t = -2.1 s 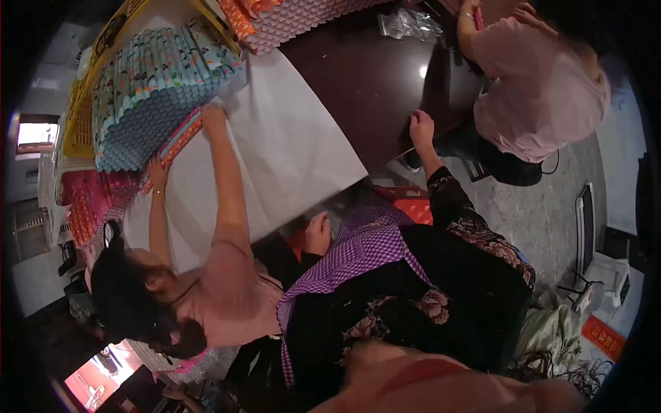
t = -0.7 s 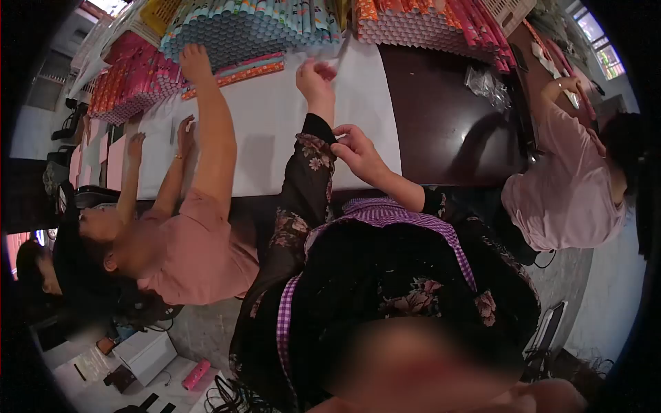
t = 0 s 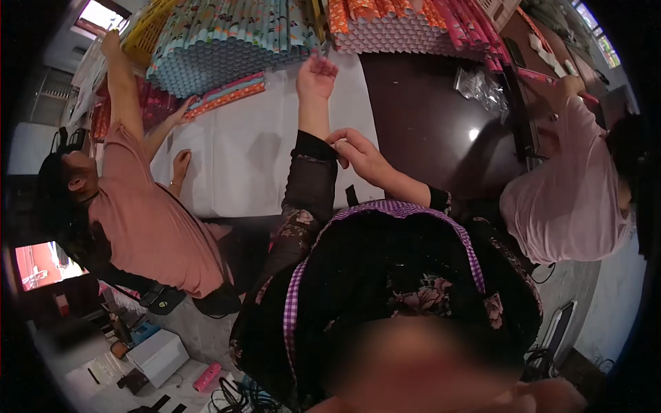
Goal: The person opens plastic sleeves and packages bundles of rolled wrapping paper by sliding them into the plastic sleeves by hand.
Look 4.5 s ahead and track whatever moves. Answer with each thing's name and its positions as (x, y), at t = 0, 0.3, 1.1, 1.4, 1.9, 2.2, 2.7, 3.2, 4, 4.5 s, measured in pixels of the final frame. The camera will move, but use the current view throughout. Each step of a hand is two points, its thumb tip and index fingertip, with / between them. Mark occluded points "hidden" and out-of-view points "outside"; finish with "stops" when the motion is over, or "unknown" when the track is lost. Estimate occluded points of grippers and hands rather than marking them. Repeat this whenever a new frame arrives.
clear plastic sleeve: hidden hidden (488, 94) (483, 93) (493, 88) (456, 87) (398, 139) (384, 153) (397, 132) (410, 126)
left hand: (312, 59)/(316, 58) (320, 45)/(322, 45) (348, 158)/(350, 160) (349, 145)/(352, 147) (364, 134)/(367, 137) (389, 124)/(397, 131) (372, 145)/(375, 147) (361, 149)/(366, 150) (361, 142)/(346, 131) (408, 149)/(409, 140)
right hand: (334, 144)/(328, 142) (363, 126)/(357, 128) (474, 79)/(486, 90) (480, 87)/(482, 89) (498, 78)/(498, 78) (437, 105)/(440, 101) (413, 149)/(414, 144) (423, 132)/(427, 127) (426, 141)/(427, 140) (427, 136)/(424, 140)

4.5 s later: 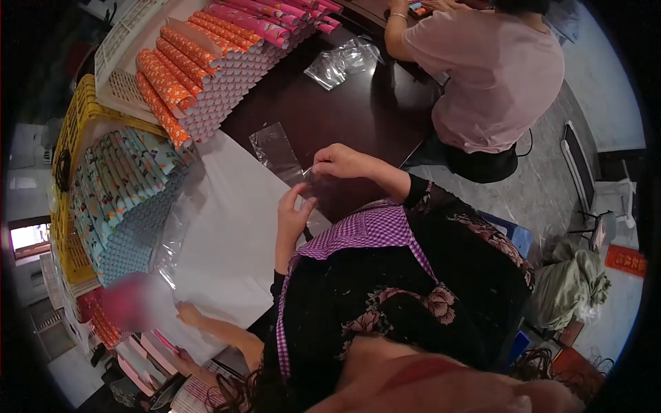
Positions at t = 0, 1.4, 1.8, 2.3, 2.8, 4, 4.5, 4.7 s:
clear plastic sleeve: (294, 176) (296, 169) (285, 168) (288, 175) (289, 179) (309, 197) (298, 188) (294, 185)
left hand: (310, 196)/(305, 185) (285, 183)/(278, 180) (321, 174)/(310, 166) (302, 199)/(304, 201) (280, 247)/(281, 246) (311, 179)/(308, 174) (287, 184)/(295, 186) (281, 185)/(288, 188)
right hand: (314, 171)/(317, 174) (316, 150)/(322, 153) (310, 154)/(318, 159) (299, 170)/(301, 176) (265, 127)/(260, 116) (295, 177)/(308, 177) (304, 159)/(307, 166) (305, 152)/(309, 158)

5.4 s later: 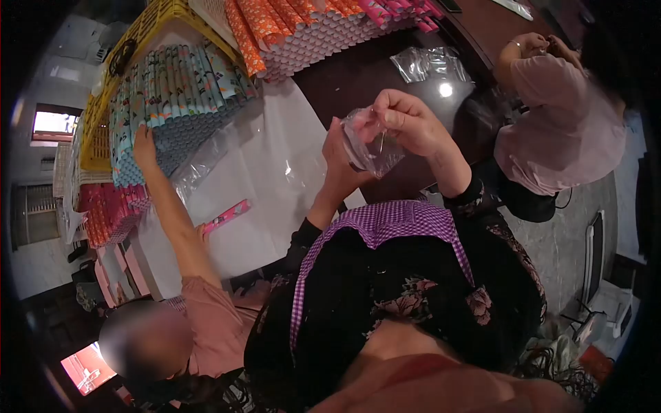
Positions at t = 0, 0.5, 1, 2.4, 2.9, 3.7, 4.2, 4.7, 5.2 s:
clear plastic sleeve: (370, 142) (371, 177) (356, 151) (416, 153) (417, 157) (402, 152) (387, 139) (396, 135) (343, 118)
left hand: (383, 171)/(345, 118) (346, 148)/(316, 127) (273, 140)/(264, 138) (200, 236)/(197, 239) (200, 245)/(196, 248) (315, 227)/(307, 225) (397, 229)/(394, 217) (391, 177)/(389, 178) (292, 150)/(296, 153)
right hand: (386, 112)/(380, 116) (417, 139)/(402, 146) (474, 105)/(455, 108) (437, 112)/(438, 108) (435, 113)/(434, 108) (440, 109)/(439, 108) (434, 108)/(433, 109) (431, 103)/(432, 103) (408, 105)/(409, 106)

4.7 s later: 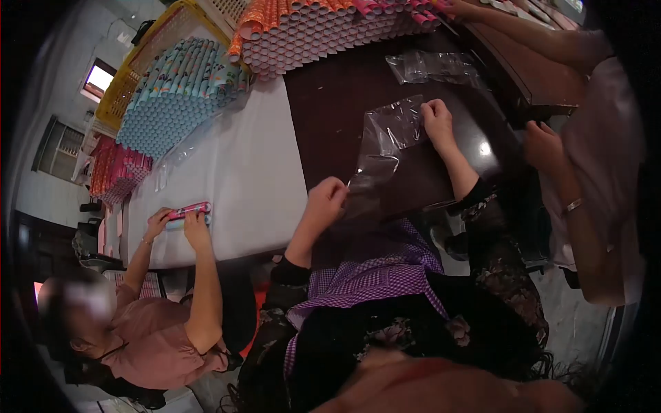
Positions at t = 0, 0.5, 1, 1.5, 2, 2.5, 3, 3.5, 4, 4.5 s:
clear plastic sleeve: (380, 150) (321, 124) (298, 115) stops
pink wrapping paper roll: hidden hidden outside outside outside (382, 23) (416, 107) (376, 155) (376, 165) (369, 160)
left hand: (340, 188)/(337, 190) (240, 138)/(242, 142) (324, 133)/(316, 117) (321, 136)/(317, 125) (322, 135)/(318, 127) (317, 132)/(314, 124) (385, 90)/(404, 101) (336, 117)/(358, 129) (332, 131)/(350, 142) (323, 122)/(328, 129)
right hand: (423, 104)/(425, 106) (388, 102)/(391, 106) (365, 47)/(372, 43) (352, 17)/(375, 13) (365, 13)/(375, 15) (391, 40)/(391, 43) (431, 153)/(423, 162) (424, 229)/(415, 240) (403, 228)/(406, 220) (404, 220)/(410, 209)

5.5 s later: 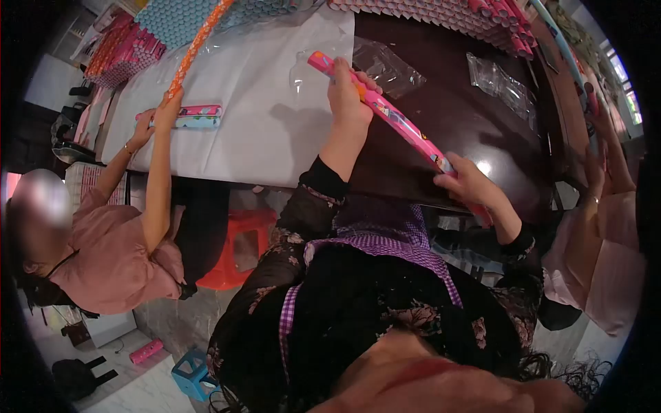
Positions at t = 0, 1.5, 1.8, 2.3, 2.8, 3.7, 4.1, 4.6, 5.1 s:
pink wrapping paper roll: (398, 122) (417, 123) (410, 118) (457, 113) (428, 88) (399, 109) (424, 122) (438, 130) (434, 132)
light blue wrapping paper roll: hidden outside outside outside outside outside (398, 32) (427, 153) (430, 146)
left hand: (336, 57)/(353, 69) (363, 110)/(369, 104) (360, 109)/(367, 103) (367, 113)/(375, 102) (364, 105)/(371, 87) (365, 110)/(371, 104) (367, 106)/(371, 102) (359, 105)/(370, 101) (354, 104)/(368, 102)
right hand: (440, 181)/(436, 168) (420, 93)/(415, 75) (282, 8)/(283, 6) outside outside (294, 11)/(298, 14) (469, 134)/(469, 105) (509, 210)/(506, 187) (511, 199)/(505, 178)

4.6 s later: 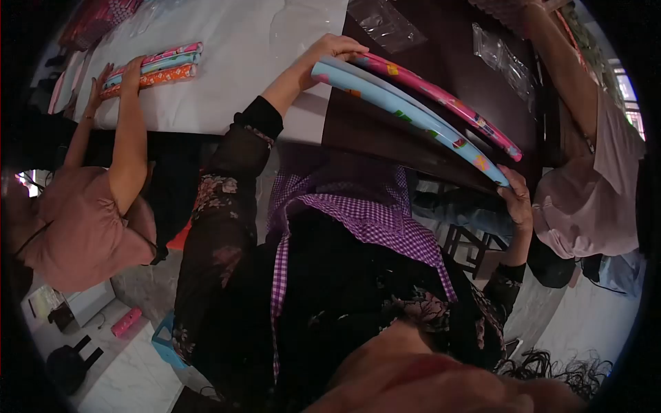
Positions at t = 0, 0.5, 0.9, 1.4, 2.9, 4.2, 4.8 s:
pink wrapping paper roll: (444, 97) (441, 99) (447, 98) (443, 92) (454, 92) (450, 83) (456, 86)
light blue wrapping paper roll: (421, 116) (429, 111) (431, 113) (431, 104) (446, 106) (445, 97) (446, 98)
left hand: (355, 55)/(368, 52) (350, 53)/(367, 53) (356, 75)/(369, 53) stops
right hand: (500, 191)/(501, 168) (504, 180)/(502, 158) (507, 175)/(504, 155) (498, 155)/(513, 133) (430, 112)/(437, 74) outside outside

